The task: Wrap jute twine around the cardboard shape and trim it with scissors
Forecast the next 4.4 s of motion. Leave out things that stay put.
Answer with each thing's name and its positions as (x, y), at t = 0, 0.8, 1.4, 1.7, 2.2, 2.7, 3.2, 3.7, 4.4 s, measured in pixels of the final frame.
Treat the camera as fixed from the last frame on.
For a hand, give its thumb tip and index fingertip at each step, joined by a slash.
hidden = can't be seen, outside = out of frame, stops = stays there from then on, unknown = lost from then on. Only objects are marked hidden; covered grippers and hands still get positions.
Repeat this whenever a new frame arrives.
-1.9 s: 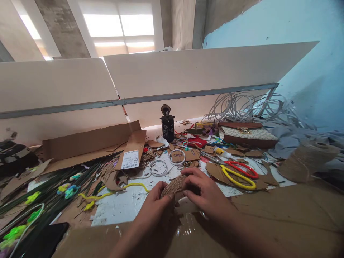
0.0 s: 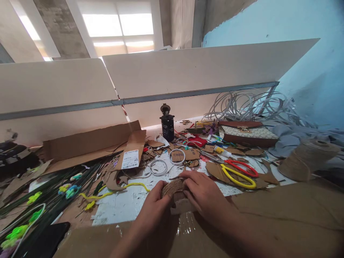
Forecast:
twine-covered cardboard crescent: (174, 188) (173, 189) (173, 190) (172, 190) (174, 190) (175, 192) stops
jute twine strand: (263, 216) (262, 216) (264, 216) (263, 216) hidden hidden hidden hidden (268, 223)
left hand: (173, 196)/(174, 192) (173, 199)/(175, 191) (181, 196)/(176, 193) (181, 194)/(175, 193) (178, 194)/(173, 194) (181, 197)/(178, 194) (178, 194)/(177, 194) (179, 198)/(179, 197) (177, 198)/(176, 195)
right hand: (187, 187)/(183, 189) (187, 188)/(185, 191) (186, 190)/(186, 191) (185, 193)/(185, 191) (186, 191)/(182, 182) (188, 195)/(179, 186) (186, 196)/(178, 184) (185, 196)/(177, 190) (185, 191)/(179, 185)

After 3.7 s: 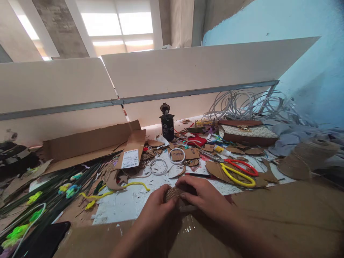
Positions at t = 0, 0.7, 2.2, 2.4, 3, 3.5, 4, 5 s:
left hand: (179, 197)/(179, 196) (177, 197)/(176, 194) (177, 198)/(177, 193) (176, 200)/(177, 194) (178, 193)/(176, 189) (178, 198)/(177, 193) (182, 197)/(179, 194) (179, 197)/(176, 194)

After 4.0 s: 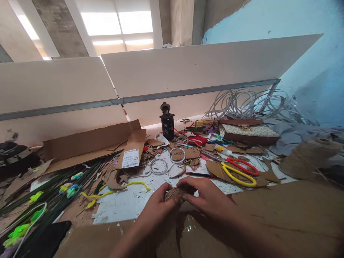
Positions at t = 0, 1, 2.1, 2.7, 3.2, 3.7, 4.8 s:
twine-covered cardboard crescent: (173, 197) (174, 194) (178, 193) (160, 203) (161, 208) (160, 202) hidden
scissors with yellow and red handles: (229, 165) (229, 165) (229, 165) (222, 162) (221, 162) (222, 160) hidden
jute twine strand: (268, 222) (268, 222) (287, 225) (196, 189) (193, 190) (192, 189) hidden
left hand: (182, 196)/(179, 193) (180, 196)/(176, 193) (192, 195)/(184, 194) (168, 181)/(164, 183) (168, 184)/(165, 187) (167, 182)/(165, 182) unknown
right hand: (184, 195)/(177, 191) (184, 197)/(179, 189) (187, 197)/(181, 188) (235, 170)/(231, 162) (234, 169)/(229, 161) (237, 167)/(231, 159) unknown

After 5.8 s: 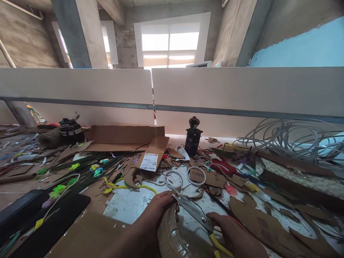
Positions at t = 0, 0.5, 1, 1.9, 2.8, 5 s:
twine-covered cardboard crescent: (166, 231) (166, 234) (166, 235) (166, 236) (173, 210) (183, 206)
scissors with yellow and red handles: hidden (206, 221) (206, 221) (206, 222) (229, 223) (256, 216)
left hand: (180, 194)/(180, 195) (179, 197)/(177, 201) (177, 196)/(178, 198) (179, 199)/(176, 204) (183, 199)/(179, 192) (183, 211)/(184, 205)

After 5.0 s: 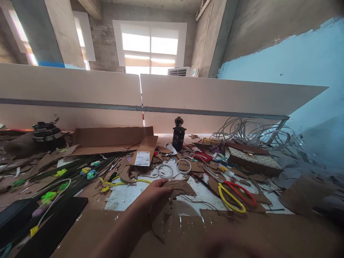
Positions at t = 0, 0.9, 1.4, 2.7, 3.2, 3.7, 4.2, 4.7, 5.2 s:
twine-covered cardboard crescent: (176, 188) (180, 185) (180, 187) (180, 179) (179, 176) (169, 166) (167, 165) (165, 163) (163, 163)
scissors with yellow and red handles: (226, 188) (226, 188) (226, 188) (226, 188) (226, 188) (226, 188) (221, 182) (227, 183) (239, 183)
jute twine strand: (199, 202) (199, 202) (199, 202) (199, 202) (199, 202) (199, 202) (199, 202) (199, 202) (173, 200)
left hand: (177, 190)/(177, 188) (179, 190)/(178, 189) (181, 191)/(179, 189) (176, 184)/(173, 186) (171, 179)/(168, 182) (151, 167)/(151, 168) (151, 168)/(151, 167) (149, 167)/(149, 165) (149, 167)/(149, 168)
right hand: (213, 243)/(200, 216) (183, 189)/(181, 187) (184, 190)/(181, 186) (188, 179)/(188, 179) (193, 174)/(189, 176) (186, 197)/(183, 197) (228, 186)/(222, 179) (234, 190)/(226, 181) (184, 193)/(180, 196)

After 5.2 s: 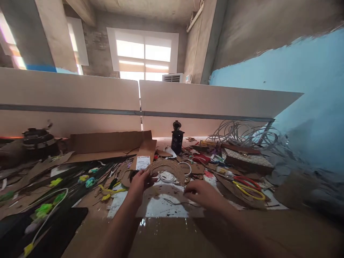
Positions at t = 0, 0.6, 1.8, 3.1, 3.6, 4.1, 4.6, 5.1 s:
twine-covered cardboard crescent: (166, 166) (169, 173) (173, 183) (172, 184) (171, 184) (170, 184) (171, 185) (171, 186)
jute twine strand: (180, 201) (185, 183) (180, 184) (211, 203) (211, 203) hidden hidden hidden
left hand: (152, 171)/(151, 171) (153, 169)/(156, 172) (173, 183)/(174, 182) (174, 184)/(174, 182) (175, 187)/(173, 184) (178, 187)/(174, 184) (178, 189)/(174, 185) (179, 193)/(175, 186)
right hand: (188, 195)/(184, 198) (184, 180)/(185, 181) (179, 183)/(179, 185) (179, 185)/(177, 186) (179, 187)/(177, 187) (179, 186)/(177, 186) (180, 189)/(176, 182) (180, 188)/(177, 182)

